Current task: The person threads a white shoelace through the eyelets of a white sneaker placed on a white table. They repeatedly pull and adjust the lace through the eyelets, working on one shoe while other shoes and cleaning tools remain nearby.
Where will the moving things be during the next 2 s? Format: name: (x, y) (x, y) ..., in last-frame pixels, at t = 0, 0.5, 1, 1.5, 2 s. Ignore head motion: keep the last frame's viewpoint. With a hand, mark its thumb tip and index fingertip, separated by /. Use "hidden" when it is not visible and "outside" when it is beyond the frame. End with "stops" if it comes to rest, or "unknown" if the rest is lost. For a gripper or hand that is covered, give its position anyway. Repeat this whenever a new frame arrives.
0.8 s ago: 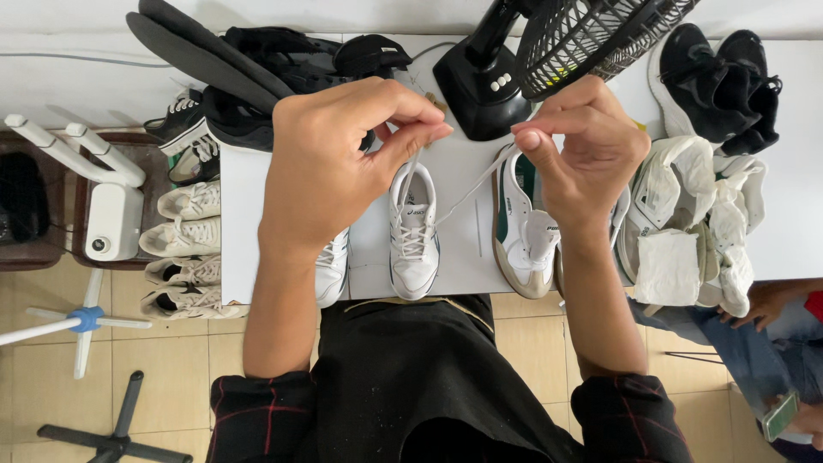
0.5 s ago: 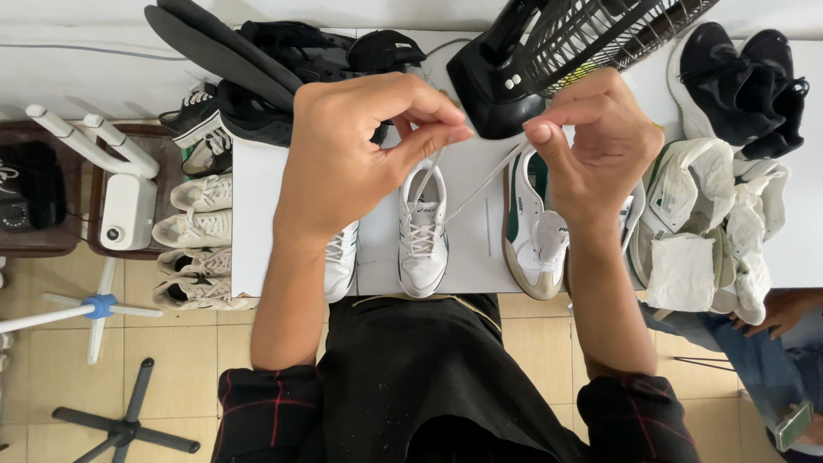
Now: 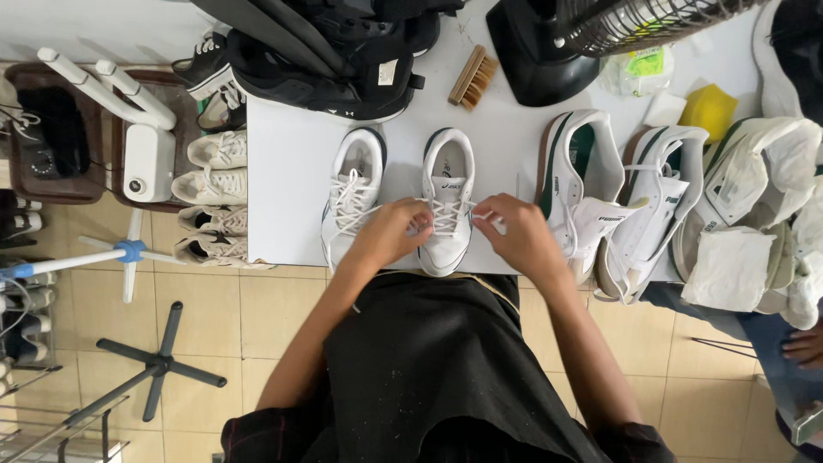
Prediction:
right hand: (480, 221)/(477, 213) (463, 229)/(463, 217) (454, 235)/(453, 231) (439, 248)/(464, 221) (441, 251)/(464, 222)

